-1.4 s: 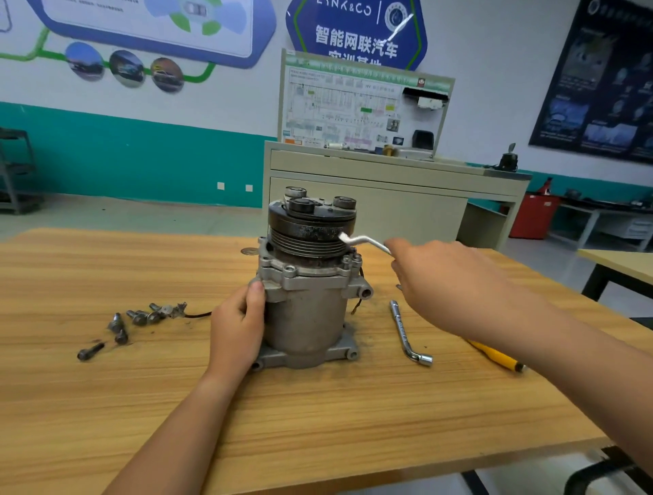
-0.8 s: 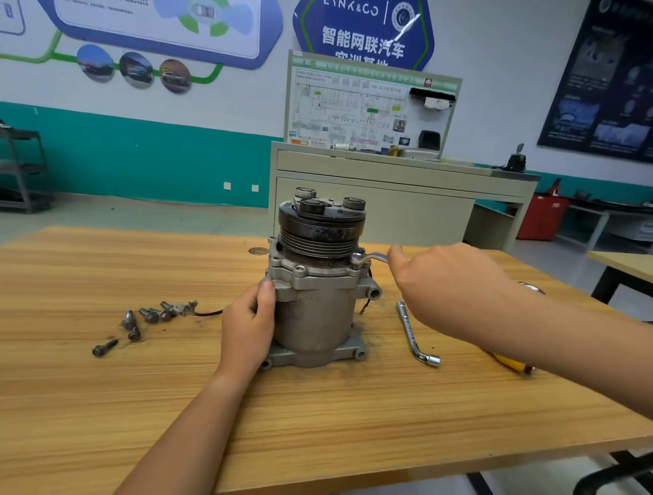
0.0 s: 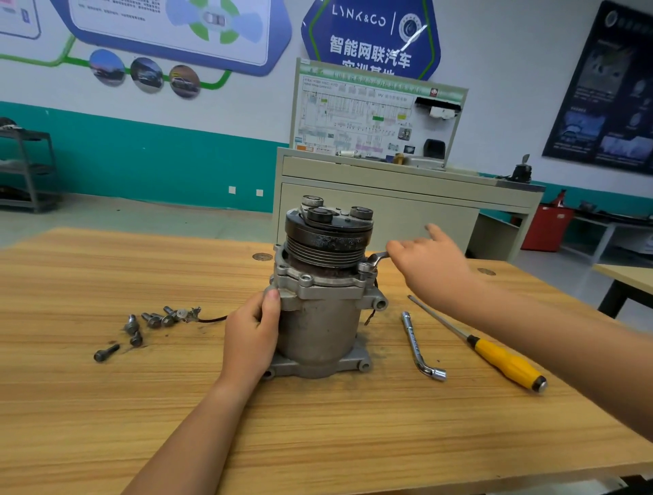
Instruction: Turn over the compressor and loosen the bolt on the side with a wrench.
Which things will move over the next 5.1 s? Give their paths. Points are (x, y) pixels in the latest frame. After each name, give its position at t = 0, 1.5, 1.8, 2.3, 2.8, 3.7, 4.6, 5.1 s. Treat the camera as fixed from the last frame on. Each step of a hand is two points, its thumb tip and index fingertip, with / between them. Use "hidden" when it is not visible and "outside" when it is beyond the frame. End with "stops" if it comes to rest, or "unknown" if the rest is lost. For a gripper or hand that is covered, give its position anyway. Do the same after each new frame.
silver offset ring wrench: (383, 255) (382, 255) (372, 250) (395, 270) (395, 265) (406, 270) (382, 251) (428, 215)
right hand: (405, 257)/(390, 246) (413, 250)/(399, 245) (384, 239)/(372, 231) (419, 282)/(410, 280) (415, 274)/(409, 259) (425, 286)/(403, 251) (404, 249)/(384, 238) (429, 229)/(438, 234)

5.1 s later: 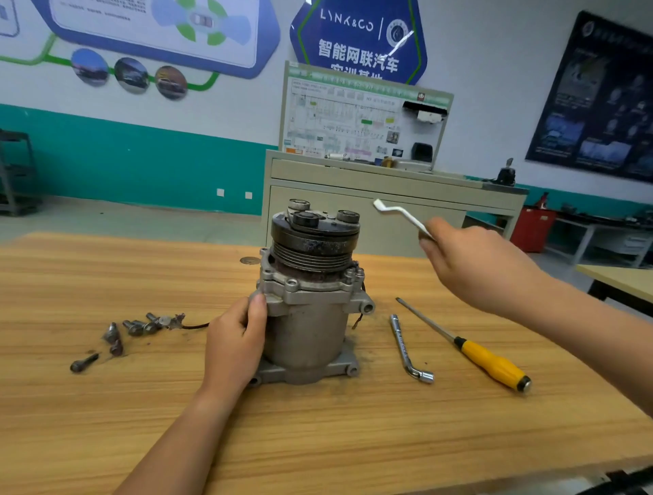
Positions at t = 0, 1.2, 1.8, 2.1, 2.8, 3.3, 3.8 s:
silver offset ring wrench: (413, 219) (383, 268) (381, 270) (385, 261) (388, 267) (382, 270) (375, 268)
right hand: (415, 233)/(423, 238) (417, 277)/(398, 253) (395, 283)/(389, 252) (409, 261)/(404, 255) (414, 283)/(407, 282) (419, 281)/(407, 286) (417, 288)/(403, 283)

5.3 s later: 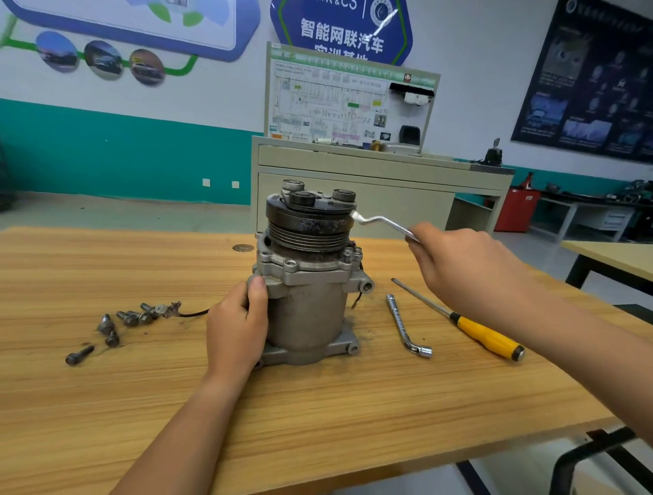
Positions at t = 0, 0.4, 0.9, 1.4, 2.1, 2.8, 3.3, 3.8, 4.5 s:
silver offset ring wrench: (396, 227) (379, 247) (378, 242) (383, 244) (398, 195) (365, 247) (371, 238) (355, 236) (362, 247)
right hand: (410, 239)/(412, 242) (415, 256)/(404, 258) (390, 250)/(407, 255) (392, 259)/(408, 254) (393, 201)/(384, 190) (399, 260)/(371, 243) (405, 233)/(394, 232) (381, 235)/(367, 223) (400, 254)/(370, 219)

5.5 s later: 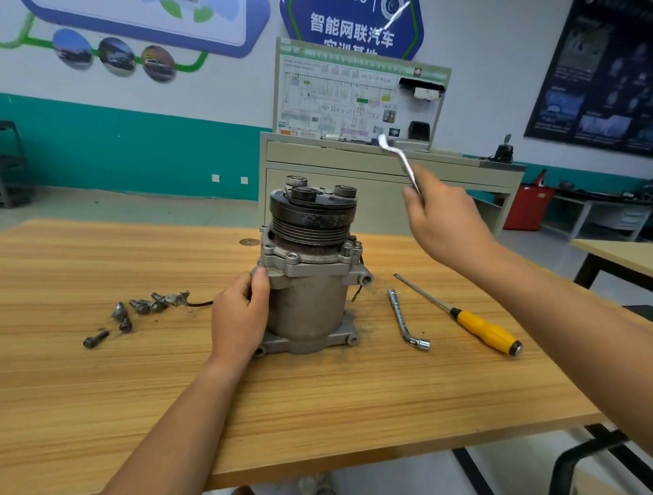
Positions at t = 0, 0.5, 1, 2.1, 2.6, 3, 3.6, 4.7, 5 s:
silver offset ring wrench: (407, 168) (366, 237) (372, 230) (372, 236) (356, 232) (404, 209) (378, 246) (360, 229) (400, 184)
right hand: (402, 187)/(397, 176) (400, 248)/(391, 246) (392, 231)/(385, 226) (394, 238)/(402, 241) (370, 222)/(356, 216) (417, 221)/(421, 226) (416, 253)/(398, 244) (383, 234)/(374, 224) (392, 212)/(390, 178)

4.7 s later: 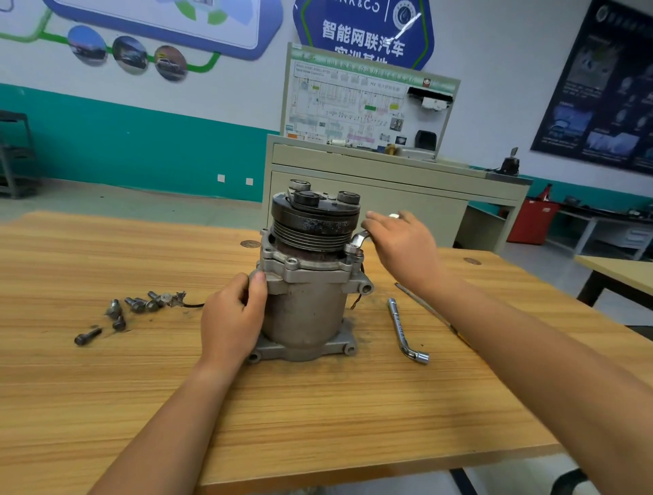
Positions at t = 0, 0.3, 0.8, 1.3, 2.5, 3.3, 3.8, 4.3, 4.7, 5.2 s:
silver offset ring wrench: (362, 236) (405, 192) (370, 247) (371, 234) (369, 247) (367, 243) (372, 239) (383, 207) (384, 245) (367, 247)
right hand: (386, 242)/(377, 231) (396, 220)/(395, 186) (415, 265)/(379, 230) (407, 219)/(369, 207) (385, 268)/(388, 256) (384, 266)/(391, 257) (401, 236)/(402, 239) (383, 213)/(382, 208) (408, 260)/(399, 260) (397, 263)/(387, 255)

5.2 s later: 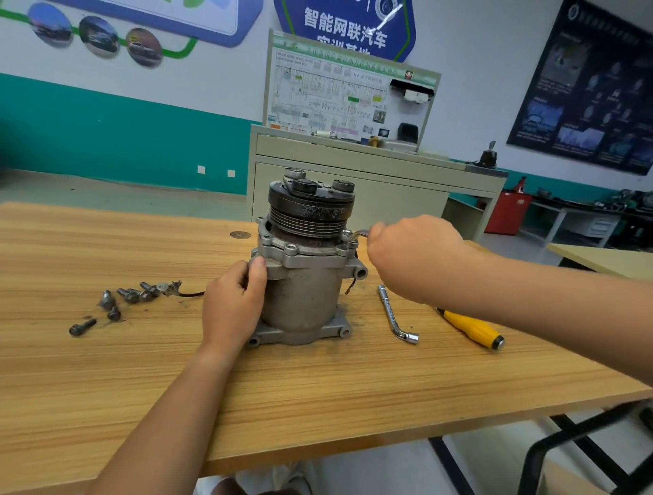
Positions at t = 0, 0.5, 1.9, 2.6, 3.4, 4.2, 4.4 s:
silver offset ring wrench: (362, 233) (354, 223) (365, 229) (379, 196) (362, 230) (366, 204) (394, 191)
right hand: (392, 247)/(381, 240) (375, 218)/(356, 207) (391, 235)/(385, 230) (390, 210)/(385, 200) (385, 238)/(381, 238) (373, 203)/(372, 199) (390, 214)/(399, 221)

